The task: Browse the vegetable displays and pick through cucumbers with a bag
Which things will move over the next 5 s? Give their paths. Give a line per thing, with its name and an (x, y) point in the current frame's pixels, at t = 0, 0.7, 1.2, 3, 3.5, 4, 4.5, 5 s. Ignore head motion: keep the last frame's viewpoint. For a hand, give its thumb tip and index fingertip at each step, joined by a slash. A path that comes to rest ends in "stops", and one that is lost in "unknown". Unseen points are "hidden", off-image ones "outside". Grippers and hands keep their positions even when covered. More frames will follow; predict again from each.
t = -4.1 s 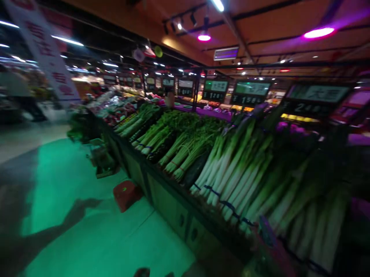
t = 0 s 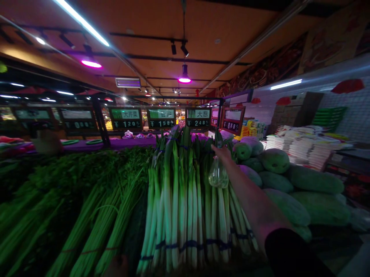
clear plastic spray bottle: (218, 167) (195, 176) (260, 272) hidden outside outside outside outside
right hand: (209, 145)/(213, 147) (184, 151)/(186, 154) (240, 232)/(241, 223) unknown

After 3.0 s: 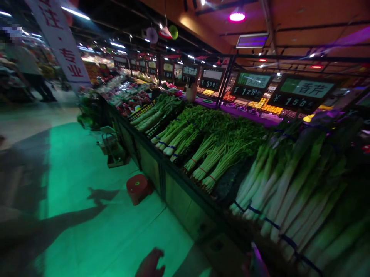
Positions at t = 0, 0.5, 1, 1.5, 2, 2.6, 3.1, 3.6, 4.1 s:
clear plastic spray bottle: hidden (190, 225) (196, 201) (207, 200) (192, 182) (187, 162) (200, 160) (215, 148) (203, 157)

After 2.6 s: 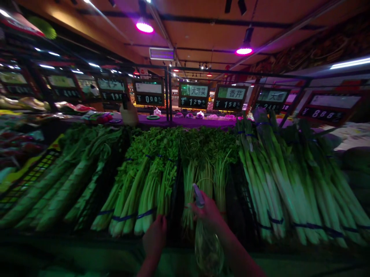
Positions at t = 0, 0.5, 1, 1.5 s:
clear plastic spray bottle: (206, 237) (214, 214) (214, 181) (209, 202)
right hand: (190, 203)/(194, 197) (199, 182)/(202, 180) (213, 155)/(216, 159) (201, 171)/(205, 166)

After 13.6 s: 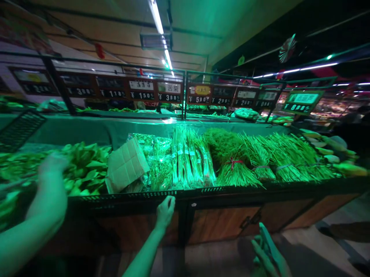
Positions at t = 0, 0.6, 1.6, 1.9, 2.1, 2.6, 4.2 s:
clear plastic spray bottle: hidden (213, 204) (194, 179) (212, 188) (208, 199) (253, 199) (262, 186)
left hand: (171, 201)/(174, 204) (179, 180)/(179, 183) (178, 181)/(179, 183) (178, 181)/(178, 182) (177, 182)/(179, 182) (177, 178)/(175, 182) (212, 176)/(210, 180)

